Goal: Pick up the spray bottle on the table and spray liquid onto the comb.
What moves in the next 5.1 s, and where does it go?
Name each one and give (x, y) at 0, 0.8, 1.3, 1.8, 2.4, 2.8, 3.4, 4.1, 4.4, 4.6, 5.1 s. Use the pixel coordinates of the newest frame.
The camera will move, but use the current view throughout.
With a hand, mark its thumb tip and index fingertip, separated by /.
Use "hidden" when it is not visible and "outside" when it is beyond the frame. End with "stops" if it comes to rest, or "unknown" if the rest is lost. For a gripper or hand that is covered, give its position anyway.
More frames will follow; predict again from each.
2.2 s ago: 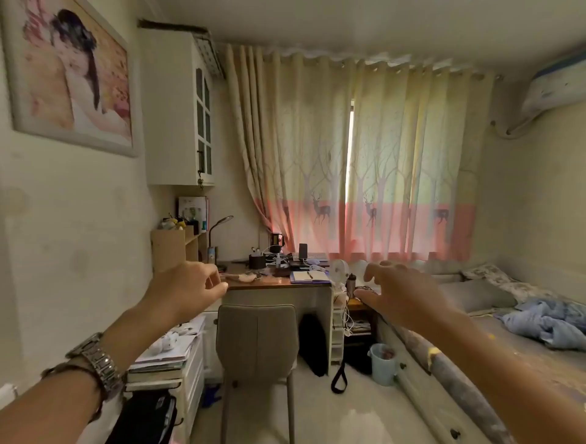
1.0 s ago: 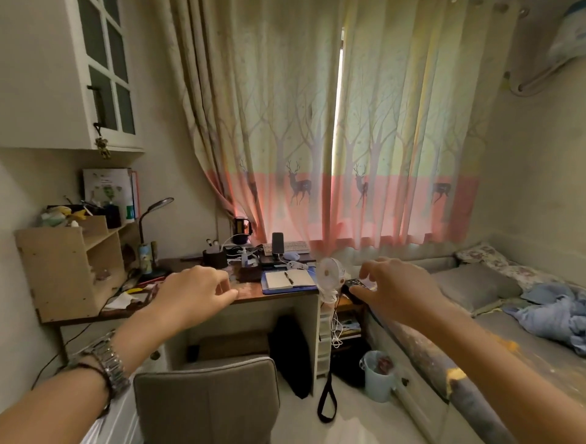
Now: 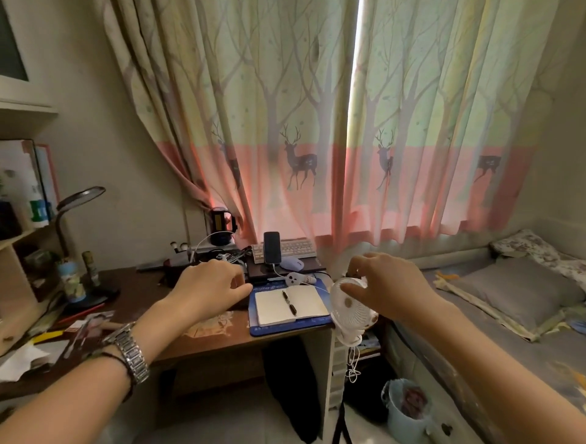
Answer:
left hand: (257, 280)/(245, 280) (259, 255)/(250, 259) (239, 240)/(232, 245) (237, 238)/(231, 242) (231, 236)/(225, 240) (205, 236)/(200, 239) (188, 260)/(184, 262) (183, 279)/(180, 281) (191, 279)/(187, 283) (189, 281)/(186, 285) (185, 286)/(183, 289)
right hand: (334, 278)/(343, 266) (306, 245)/(305, 238) (274, 229)/(273, 224) (274, 228)/(273, 224) (265, 225)/(264, 222) (224, 235)/(226, 231) (196, 262)/(196, 257) (211, 279)/(212, 273) (225, 272)/(226, 257) (226, 271)/(227, 254) (219, 269)/(221, 254)

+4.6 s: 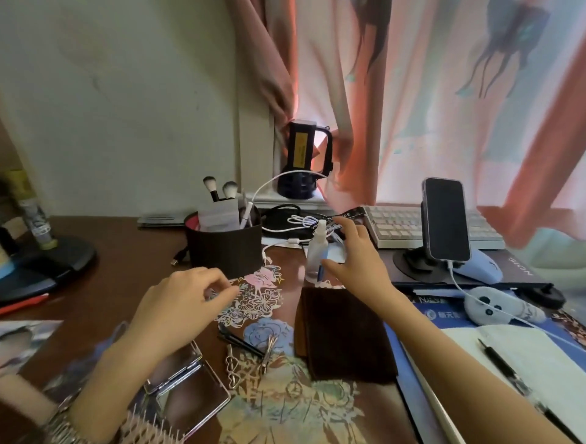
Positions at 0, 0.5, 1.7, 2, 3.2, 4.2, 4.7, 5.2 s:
small clear spray bottle: (317, 254) (314, 252) (317, 338) (313, 369) (103, 383) (193, 352) (236, 359) (232, 346)
left hand: (242, 283)/(233, 289) (230, 291)/(224, 297) (119, 387)/(121, 386) outside/(66, 436) outside outside (33, 432)/(46, 417) (65, 406)/(74, 392)
right hand: (326, 262)/(331, 219) (306, 251)/(314, 217) (297, 366)/(283, 308) (294, 403)/(282, 348) (70, 422)/(30, 362) (167, 395)/(140, 320) (220, 390)/(204, 337) (215, 374)/(198, 317)

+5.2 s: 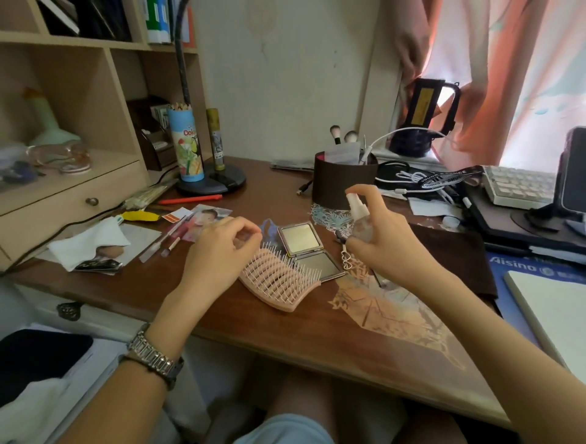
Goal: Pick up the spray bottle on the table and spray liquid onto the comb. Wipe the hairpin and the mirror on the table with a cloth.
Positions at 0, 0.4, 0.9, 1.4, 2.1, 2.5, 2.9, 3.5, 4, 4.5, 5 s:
small clear spray bottle: (361, 222) (427, 192) (440, 181) (410, 189) stops
folded dark brown cloth: (455, 261) (455, 261) (455, 261) (455, 261) (455, 261) (455, 261) (455, 261) (455, 261) (455, 261) (455, 261) (449, 249)
silver metal hairpin: (372, 259) (372, 259) (372, 259) (372, 259) (372, 259) (372, 259) (372, 259) (379, 258) (380, 263) (381, 268) (382, 273)
left hand: (258, 232)/(260, 229) (304, 191)/(305, 191) (361, 181)/(356, 184) (347, 197)/(344, 200) (345, 200)/(342, 203) (363, 198)/(361, 200) (380, 244)/(378, 236) (387, 259)/(374, 256) (378, 250)/(373, 251) (372, 253)/(371, 253) (375, 274)/(377, 261)
right hand: (348, 235)/(344, 192) (412, 173)/(426, 130) (433, 169)/(459, 141) (409, 178)/(418, 160) (414, 168)/(430, 139) (446, 207)/(448, 198) (426, 276)/(420, 259) (424, 285)/(419, 259) (427, 282)/(419, 258) (428, 278)/(421, 262) (435, 267)/(426, 261)

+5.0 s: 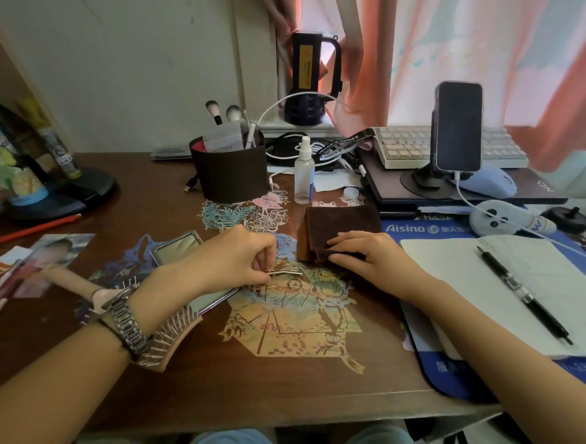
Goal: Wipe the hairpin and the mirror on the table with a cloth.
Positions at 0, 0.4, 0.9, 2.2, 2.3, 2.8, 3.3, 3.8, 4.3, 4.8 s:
folded dark brown cloth: (342, 235) (341, 235) (333, 238) (331, 250) stops
silver metal hairpin: (284, 273) (280, 266) (283, 256) (288, 241) (289, 242) (285, 245) (289, 244) (279, 247) stops
left hand: (272, 281)/(271, 267) (270, 272)/(274, 260) (275, 261)/(276, 252) (293, 250)/(290, 239) (293, 250)/(293, 241) (289, 249)/(287, 241) (297, 250)/(294, 242) (272, 247)/(269, 239) (266, 235)/(279, 228) (268, 239)/(273, 235)
right hand: (332, 257)/(325, 249) (326, 261)/(324, 250) (337, 262)/(331, 256) (317, 253)/(300, 236) stops

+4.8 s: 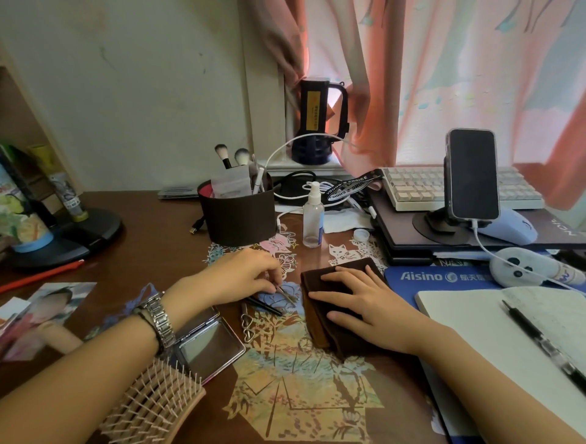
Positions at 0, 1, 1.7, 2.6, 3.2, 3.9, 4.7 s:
folded dark brown cloth: (347, 307) (356, 312) (358, 309) (355, 306) (353, 320) (357, 312) (356, 316)
silver metal hairpin: (286, 295) (283, 293) (274, 280) hidden hidden hidden (276, 282)
left hand: (276, 289)/(281, 285) (271, 295)/(276, 288) (276, 273)/(276, 267) (326, 278)/(325, 273) (309, 327)/(302, 317) (318, 316)/(320, 286) (258, 288)/(266, 281)
right hand: (330, 310)/(309, 289) (314, 282)/(299, 265) (343, 281)/(331, 256) (382, 280)/(359, 260) (355, 280)/(327, 274) (385, 280)/(372, 274) (315, 278)/(307, 268)

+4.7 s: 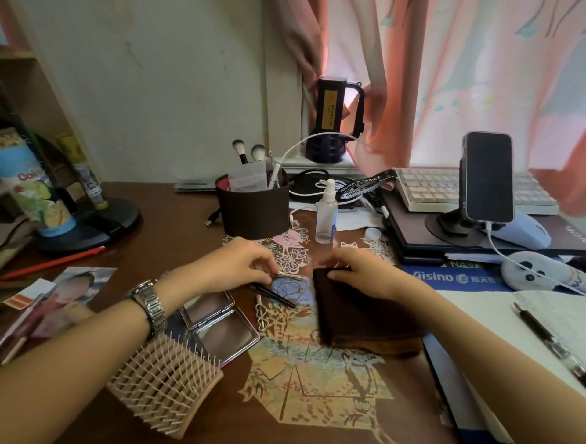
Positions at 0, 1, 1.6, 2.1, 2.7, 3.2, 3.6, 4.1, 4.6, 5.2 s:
folded dark brown cloth: (366, 311) (358, 310) (348, 305) (361, 310) stops
silver metal hairpin: (289, 276) (297, 274) (298, 275) (299, 276) (300, 276) (286, 271) (265, 266) (259, 264) (260, 269) (274, 268)
left hand: (272, 280)/(280, 273) (293, 277)/(296, 270) (295, 276)/(298, 269) (295, 278)/(297, 270) (299, 275)/(299, 271) (276, 272)/(278, 262) (255, 263)/(261, 255) (250, 262)/(253, 255) (249, 267)/(252, 259) (260, 279)/(260, 275)
right hand: (328, 273)/(319, 263) (326, 300)/(315, 268) (305, 308)/(299, 266) (326, 315)/(317, 273) (325, 315)/(315, 271) (325, 316)/(315, 272) (325, 316)/(316, 272) (326, 316)/(317, 273) (327, 316)/(316, 273) (326, 290)/(316, 271)

